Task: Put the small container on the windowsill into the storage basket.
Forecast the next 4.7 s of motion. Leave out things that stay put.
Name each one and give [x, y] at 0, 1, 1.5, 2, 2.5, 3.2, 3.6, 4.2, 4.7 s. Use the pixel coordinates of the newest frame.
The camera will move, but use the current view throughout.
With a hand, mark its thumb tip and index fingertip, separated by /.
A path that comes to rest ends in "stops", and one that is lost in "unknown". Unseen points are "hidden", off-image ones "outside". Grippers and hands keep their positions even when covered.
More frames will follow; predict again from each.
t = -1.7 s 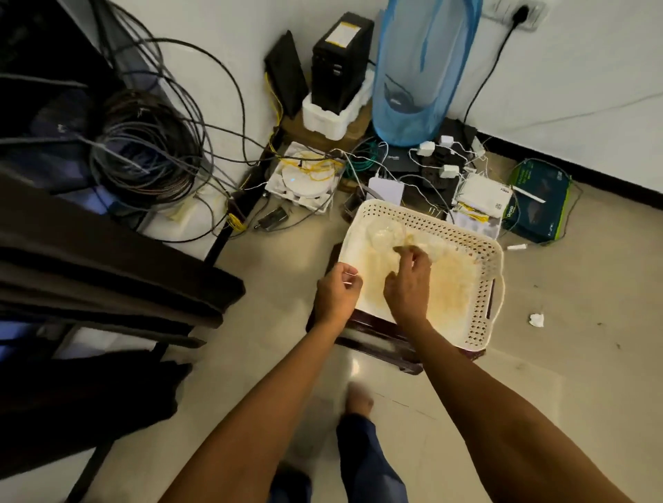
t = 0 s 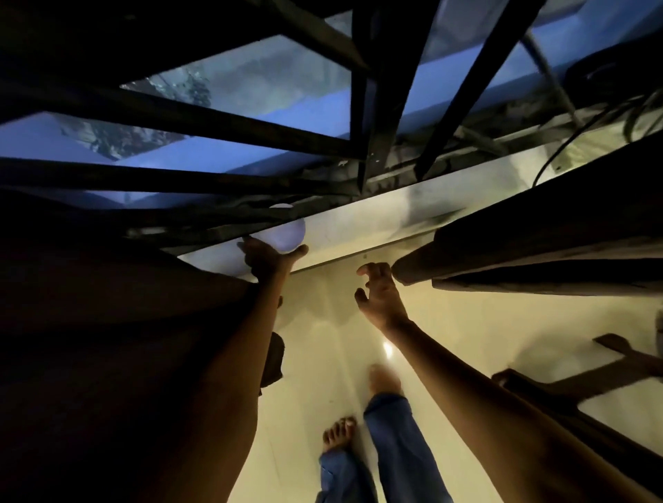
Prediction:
small white bowl: [282, 234] [425, 316] outside outside outside outside outside outside hidden
dark brown curtain: [104, 332] [104, 332] [104, 332] [104, 332] [104, 332] [104, 332] [104, 332] outside outside
dark brown curtain: [559, 228] [559, 228] [559, 228] [559, 228] [559, 228] [559, 228] [559, 228] outside outside
left hand: [303, 248]/[249, 242] [440, 374]/[405, 287] outside outside outside outside outside outside [215, 379]/[157, 176]
right hand: [360, 291]/[359, 273] [486, 387]/[485, 363] outside outside outside outside outside outside outside

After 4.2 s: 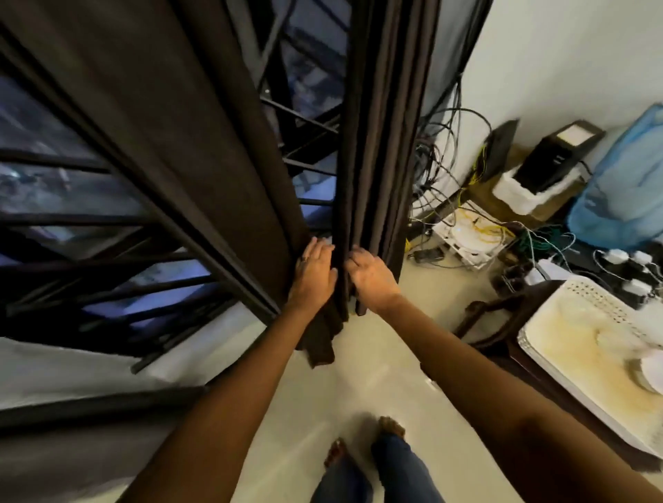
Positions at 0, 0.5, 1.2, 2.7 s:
dark brown curtain: [192, 150] [104, 212] [16, 314] [322, 192]
dark brown curtain: [383, 140] [410, 123] [475, 125] hidden
left hand: [333, 268]/[331, 244] [222, 313]/[199, 264] [166, 379]/[123, 339] [44, 490]/outside
right hand: [353, 282]/[347, 260] [338, 218]/[328, 193] [401, 243]/[397, 222] [292, 289]/[290, 256]

